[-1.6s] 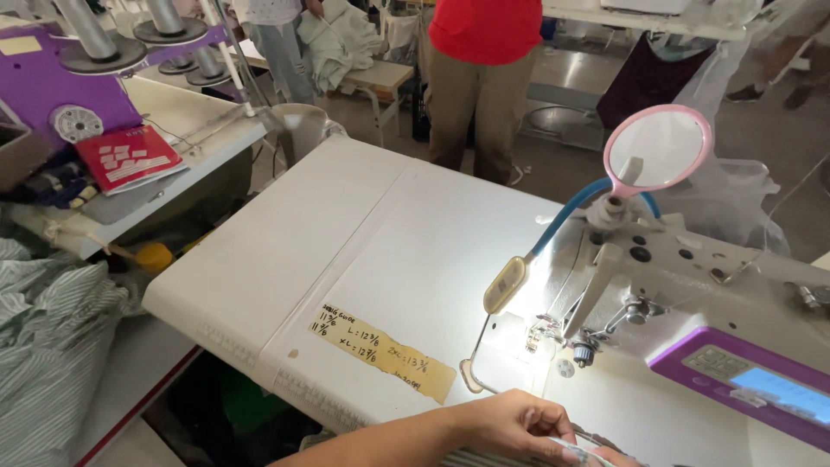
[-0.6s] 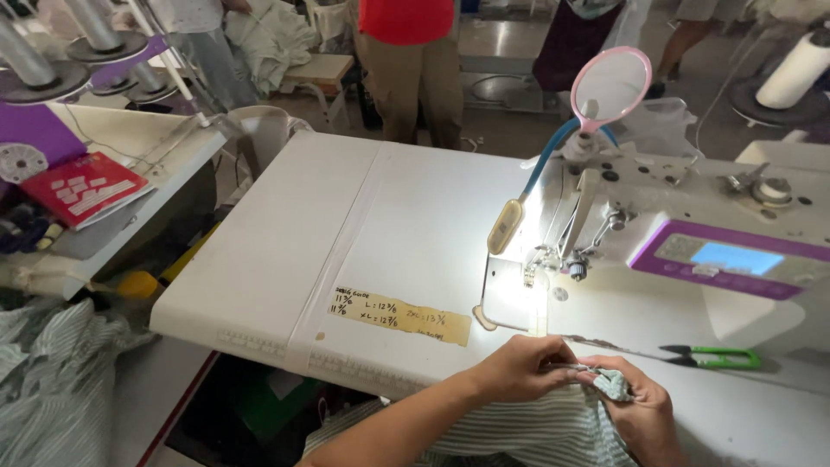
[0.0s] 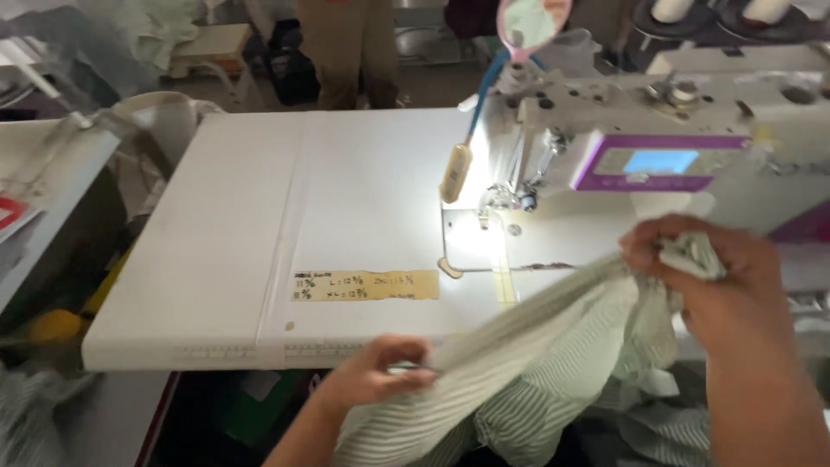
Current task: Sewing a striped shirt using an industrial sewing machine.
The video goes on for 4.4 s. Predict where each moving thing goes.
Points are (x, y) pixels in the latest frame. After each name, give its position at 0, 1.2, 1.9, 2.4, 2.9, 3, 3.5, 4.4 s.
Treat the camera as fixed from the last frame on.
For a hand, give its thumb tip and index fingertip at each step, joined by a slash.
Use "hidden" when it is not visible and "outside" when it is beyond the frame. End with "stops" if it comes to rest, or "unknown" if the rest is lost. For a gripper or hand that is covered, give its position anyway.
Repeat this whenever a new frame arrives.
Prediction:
green and white striped shirt: (532, 376) (480, 349) (365, 252) (326, 320) (339, 302) (345, 309) (427, 286) (242, 157)
left hand: (430, 378)/(418, 372) (327, 312)/(329, 299) (264, 101)/(239, 56) (373, 322)/(352, 276) (367, 238)/(365, 249) (379, 222)/(378, 243) (432, 381)/(398, 307) (354, 126)/(361, 98)
right hand: (633, 264)/(638, 236) (624, 216)/(611, 185) (521, 189)/(569, 131) (441, 273)/(440, 256) (382, 357)/(369, 311) (392, 322)/(374, 298) (522, 161)/(521, 157) (457, 365)/(448, 337)

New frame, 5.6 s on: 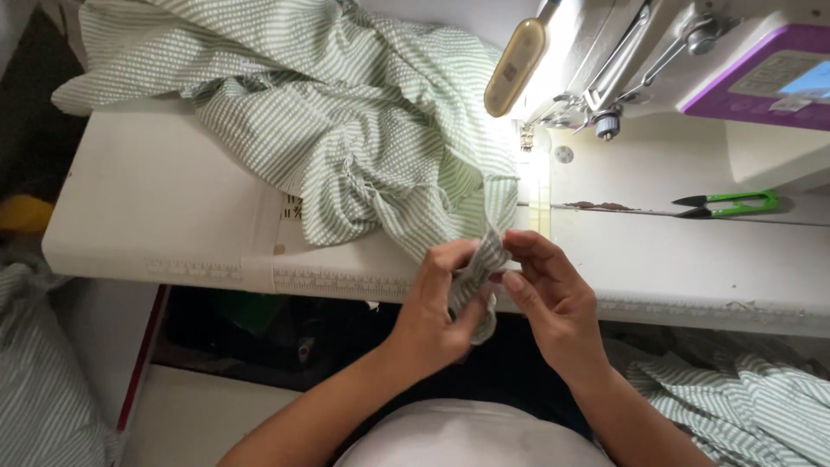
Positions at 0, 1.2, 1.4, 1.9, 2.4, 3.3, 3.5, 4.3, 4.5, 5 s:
green and white striped shirt: (337, 117) (323, 120) (320, 121) (318, 120) (317, 115) (310, 113) (308, 113) (307, 117) stops
left hand: (496, 296)/(479, 239) (507, 247)/(512, 228) (506, 249)/(505, 234) (497, 245)/(508, 234) (483, 232)/(499, 219) (492, 222)/(493, 208) (490, 224)/(489, 209) (498, 240)/(495, 229) (495, 242)/(493, 233) (491, 247)/(498, 234)
right hand: (507, 279)/(514, 233) (517, 239)/(513, 217) (524, 238)/(516, 228) (529, 239)/(526, 230) (509, 233)/(507, 217) (497, 232)/(504, 217) (499, 231)/(495, 218) (507, 223)/(504, 216) (513, 232)/(506, 220) (515, 247)/(513, 234)

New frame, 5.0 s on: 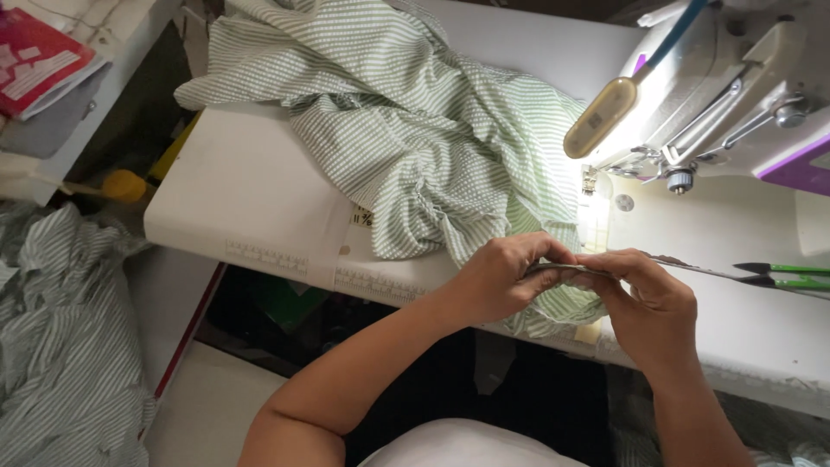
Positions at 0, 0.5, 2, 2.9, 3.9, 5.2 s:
green and white striped shirt: (409, 130) (413, 136) (442, 144) (427, 157) (397, 193) (378, 199)
left hand: (563, 273)/(571, 261) (522, 311)/(525, 262) outside (432, 251)/(443, 224) (414, 275)/(421, 264) (391, 240)/(400, 237)
right hand: (585, 277)/(586, 264) (609, 265)/(616, 255) (623, 252)/(623, 244) (620, 269)/(628, 258) (676, 264)/(680, 237) (672, 251)/(674, 241)

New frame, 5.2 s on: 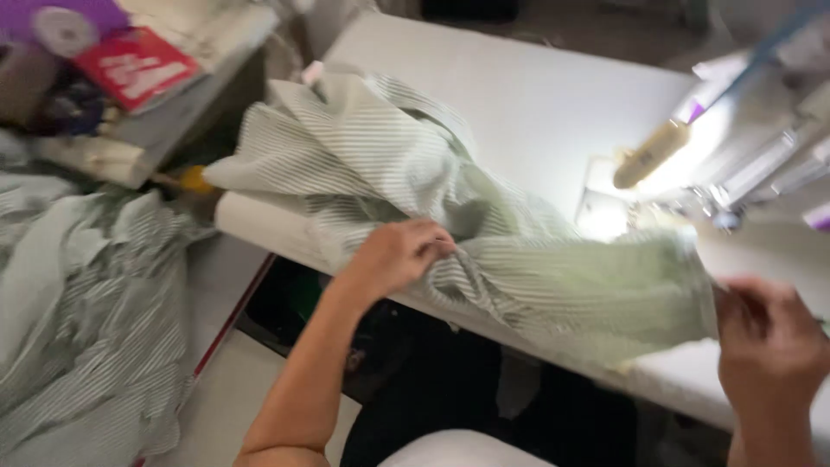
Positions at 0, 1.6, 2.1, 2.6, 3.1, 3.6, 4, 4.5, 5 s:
green and white striped shirt: (434, 214) (459, 217) (467, 208) (456, 209) (445, 208) (435, 219) (443, 213) (442, 207) (438, 204)
left hand: (443, 252)/(452, 251) (400, 249)/(397, 222) (698, 385)/(675, 244) (645, 308)/(639, 298) (620, 295)/(633, 285) (603, 309)/(610, 273) (632, 336)/(621, 278) (619, 302)/(623, 299) (615, 298)/(616, 289)
right hand: (734, 296)/(737, 285) outside (703, 270)/(716, 264) (653, 300)/(656, 292) (645, 307)/(645, 285) (661, 308)/(670, 299) (640, 303)/(649, 293) (638, 311)/(640, 300) (632, 311)/(653, 305)

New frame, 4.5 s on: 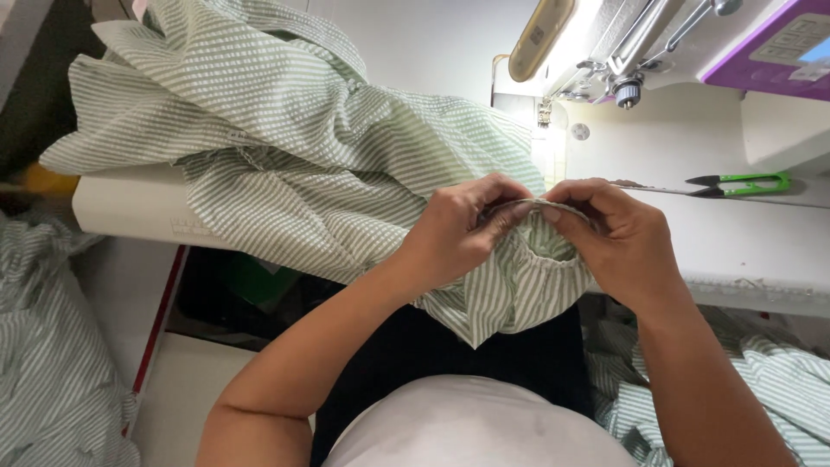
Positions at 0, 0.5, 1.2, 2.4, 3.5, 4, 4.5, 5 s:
left hand: (526, 212)/(530, 206) (521, 208)/(521, 198) (524, 215)/(526, 205) (543, 236)/(551, 228) (543, 230)/(551, 225) (527, 226)/(533, 220) (540, 215)/(531, 216) (541, 238)/(553, 198)
right hand: (549, 214)/(548, 203) (542, 216)/(559, 205) (542, 231)/(555, 193) (576, 238)/(572, 224) (564, 218)/(559, 229) (551, 249)/(556, 219) (560, 233)/(556, 220) (563, 235)/(565, 223)

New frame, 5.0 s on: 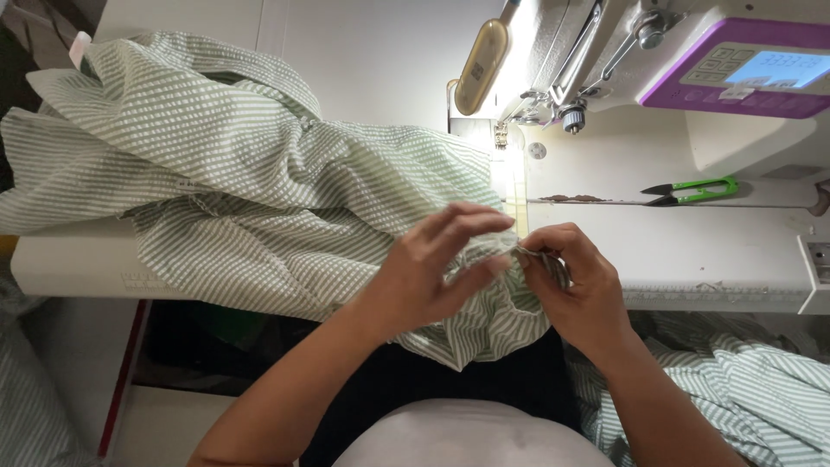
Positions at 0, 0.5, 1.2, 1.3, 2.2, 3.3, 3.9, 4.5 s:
green and white striped shirt: (285, 184) (288, 187) (287, 185) (287, 184) (290, 182) (312, 149) (314, 150) (318, 144)
left hand: (505, 264)/(512, 226) (508, 257)/(513, 250) (497, 246)/(513, 237) (496, 246)/(509, 241) (509, 195)/(504, 191) (491, 175)/(501, 165) (490, 177)/(498, 166) (479, 163)/(487, 150)
right hand: (527, 256)/(528, 245) (524, 253)/(521, 240) (520, 252)/(505, 241) (517, 249)/(507, 244) (526, 202)/(527, 194) (528, 177)/(517, 169) (532, 170)/(512, 162) (531, 152)/(503, 140)

